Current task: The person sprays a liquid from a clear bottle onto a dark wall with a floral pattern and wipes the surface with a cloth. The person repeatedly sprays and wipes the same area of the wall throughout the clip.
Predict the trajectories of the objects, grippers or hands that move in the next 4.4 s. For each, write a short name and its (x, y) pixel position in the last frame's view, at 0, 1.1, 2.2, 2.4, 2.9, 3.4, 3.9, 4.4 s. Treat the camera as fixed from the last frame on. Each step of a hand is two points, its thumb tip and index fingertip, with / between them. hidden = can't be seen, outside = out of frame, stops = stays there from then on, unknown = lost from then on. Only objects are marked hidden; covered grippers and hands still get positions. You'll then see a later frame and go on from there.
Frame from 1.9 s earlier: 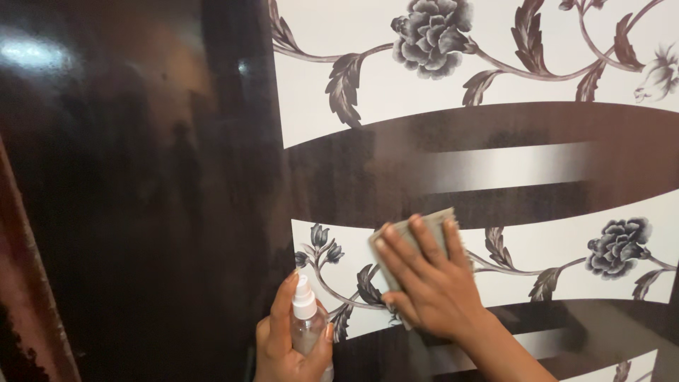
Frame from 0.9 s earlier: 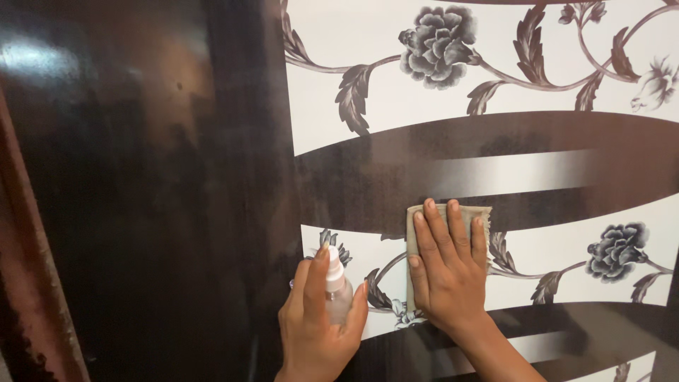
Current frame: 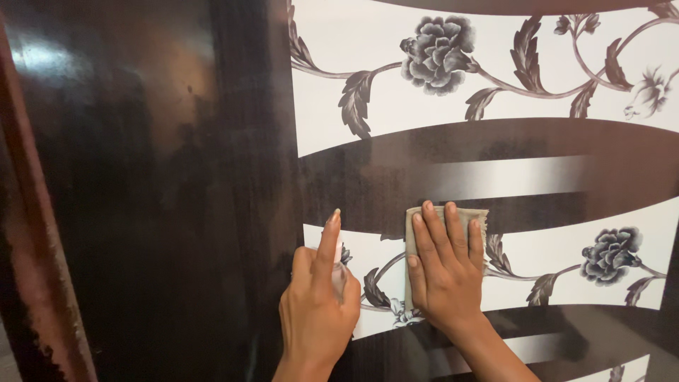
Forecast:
clear spray bottle with white nozzle: (337, 282) (311, 294) (302, 302) (301, 306) stops
folded grey-beige cloth: (446, 258) (438, 264) (488, 205) (414, 275) (348, 251) (393, 242) (412, 199) (391, 186)
left hand: (345, 273)/(332, 216) (329, 285)/(299, 238) (321, 299)/(293, 245) (319, 305)/(294, 246) (317, 307)/(295, 249) (321, 306)/(300, 250) (320, 307)/(296, 250) (317, 309)/(294, 251)
right hand: (414, 253)/(418, 215) (408, 256)/(417, 217) (447, 198)/(468, 154) (391, 276)/(389, 230) (322, 274)/(311, 229) (365, 251)/(369, 205) (377, 205)/(390, 157) (355, 191)/(364, 141)

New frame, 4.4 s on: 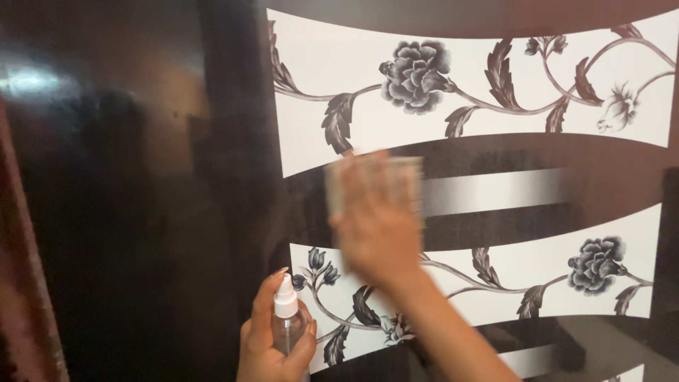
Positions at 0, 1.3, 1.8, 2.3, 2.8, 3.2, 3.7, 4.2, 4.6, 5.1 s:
clear spray bottle with white nozzle: (290, 331) (283, 333) (282, 334) (232, 343) (234, 345) (231, 346) (290, 327) (291, 324) (288, 325) (295, 327)
folded grey-beige cloth: (376, 206) (393, 227) (433, 196) (306, 312) (302, 226) (392, 151) (433, 235) (477, 226) (388, 257) (438, 203)
left hand: (307, 330)/(283, 272) (303, 331)/(274, 273) (299, 335)/(275, 274) (252, 332)/(210, 283) (256, 334)/(213, 283) (251, 337)/(210, 285) (311, 321)/(279, 263) (308, 325)/(278, 265) (306, 324)/(274, 265) (309, 326)/(283, 266)
right hand: (341, 212)/(348, 163) (357, 234)/(355, 192) (399, 180)/(420, 135) (279, 357)/(259, 322) (265, 257)/(247, 211) (355, 159)/(357, 109) (401, 245)/(399, 200) (449, 235)/(448, 188) (362, 288)/(351, 245) (407, 203)/(417, 149)

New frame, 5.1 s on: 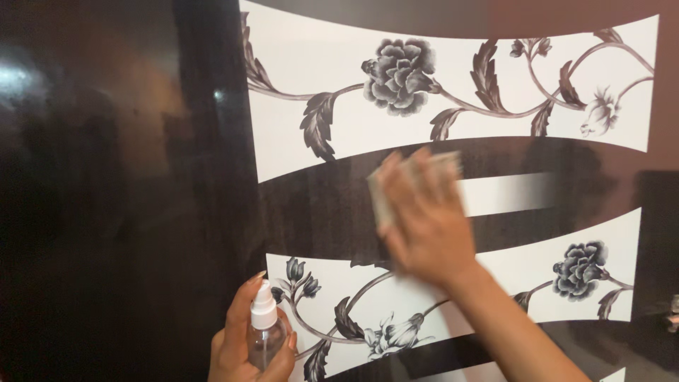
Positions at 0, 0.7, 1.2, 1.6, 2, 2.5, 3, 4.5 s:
clear spray bottle with white nozzle: (267, 340) (262, 342) (260, 346) (262, 343) (263, 347) (258, 346) (204, 345) (199, 347)
folded grey-beige cloth: (419, 209) (466, 220) (415, 189) (457, 270) (480, 213) (391, 189) (388, 258) (247, 235)
left hand: (282, 338)/(256, 274) (282, 343)/(258, 277) (277, 344)/(254, 279) (278, 346)/(255, 279) (280, 348)/(256, 281) (279, 348)/(252, 283) (228, 338)/(186, 275) (223, 341)/(181, 280)
right hand: (388, 209)/(399, 153) (426, 214)/(439, 168) (378, 190)/(390, 139) (430, 255)/(450, 213) (448, 202)/(461, 158) (353, 188)/(365, 139) (359, 266)/(359, 219) (211, 266)/(195, 213)

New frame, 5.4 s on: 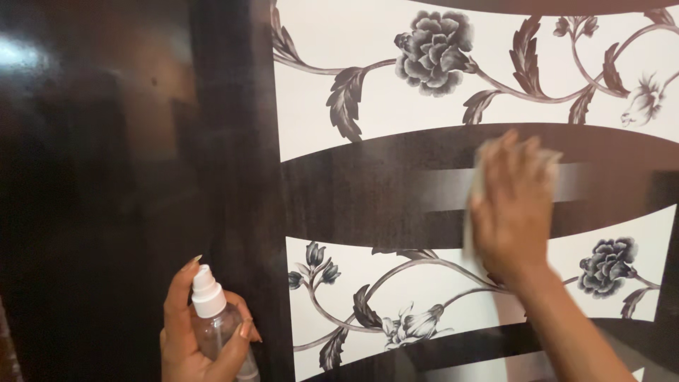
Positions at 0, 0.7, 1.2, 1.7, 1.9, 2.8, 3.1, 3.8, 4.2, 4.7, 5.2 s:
folded grey-beige cloth: (510, 202) (435, 206) (341, 318) (557, 217) (492, 294) (406, 183) (317, 293) (355, 292) (412, 228) (451, 232) (447, 226)
right hand: (477, 188)/(490, 138) (403, 200)/(423, 148) (327, 360)/(298, 326) (532, 198)/(559, 153) (458, 283)/(482, 242) (364, 168)/(392, 112) (282, 329)/(267, 276) (320, 319)/(310, 270) (379, 238)/(393, 188) (418, 228)/(448, 182) (410, 217)/(436, 168)

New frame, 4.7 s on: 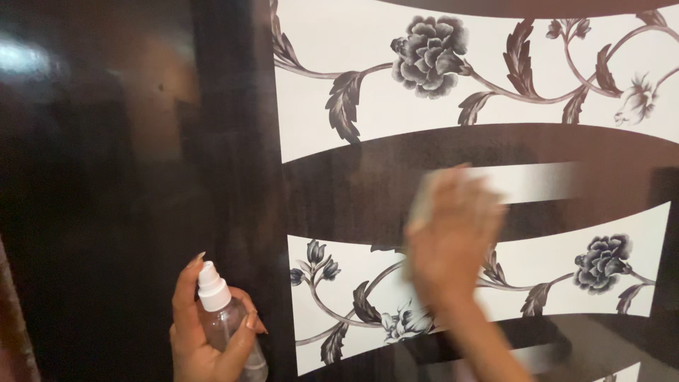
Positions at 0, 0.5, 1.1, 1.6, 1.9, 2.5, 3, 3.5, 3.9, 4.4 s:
clear spray bottle with white nozzle: (225, 323) (225, 321) (228, 317) (227, 316) (225, 315) (227, 311) (227, 310) (227, 321) (370, 267) (424, 255)
folded grey-beige cloth: (453, 226) (448, 220) (515, 158) (478, 184) (337, 174) (543, 151) (497, 153) (332, 271) (527, 209) (526, 210)
left hand: (248, 312)/(200, 256) (248, 313)/(198, 254) (251, 309)/(206, 257) (250, 308)/(200, 258) (251, 305)/(200, 258) (247, 305)/(200, 256) (250, 306)/(203, 251) (251, 312)/(206, 254) (372, 272)/(366, 204) (434, 249)/(454, 190)
right hand: (420, 222)/(449, 177) (412, 211)/(437, 163) (475, 155)/(503, 102) (436, 172)/(480, 119) (283, 176)/(314, 111) (497, 124)/(546, 75) (461, 142)/(505, 97) (311, 315)/(288, 261) (489, 207)/(520, 161) (488, 207)/(520, 161)

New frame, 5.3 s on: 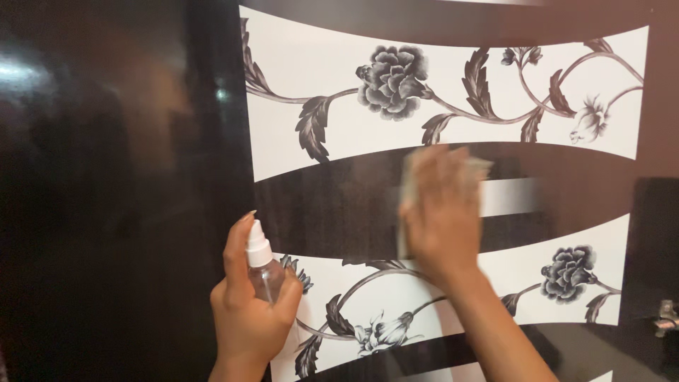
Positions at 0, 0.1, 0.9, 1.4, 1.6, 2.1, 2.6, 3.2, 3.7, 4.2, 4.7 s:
clear spray bottle with white nozzle: (267, 280) (266, 279) (211, 304) (215, 308) (213, 308) (205, 317) (190, 325) (188, 332) (187, 337) (183, 339) (182, 340)
folded grey-beige cloth: (442, 207) (446, 195) (291, 217) (474, 238) (434, 241) (327, 238) (415, 182) (472, 167) (418, 212) (377, 249) (255, 234)
left hand: (286, 271)/(245, 215) (286, 272)/(245, 216) (231, 297)/(186, 241) (236, 302)/(191, 244) (235, 302)/(190, 244) (226, 308)/(180, 253) (216, 312)/(168, 263) (212, 324)/(165, 269) (212, 324)/(163, 271) (209, 326)/(160, 272) (209, 328)/(155, 277)
right hand: (391, 209)/(409, 157) (409, 180)/(441, 133) (251, 248)/(234, 197) (444, 224)/(477, 185) (403, 241)/(425, 193) (288, 265)/(293, 210) (378, 167)/(411, 118) (434, 159)/(457, 109) (384, 200)/(421, 153) (344, 260)/(353, 209) (207, 257)/(205, 195)

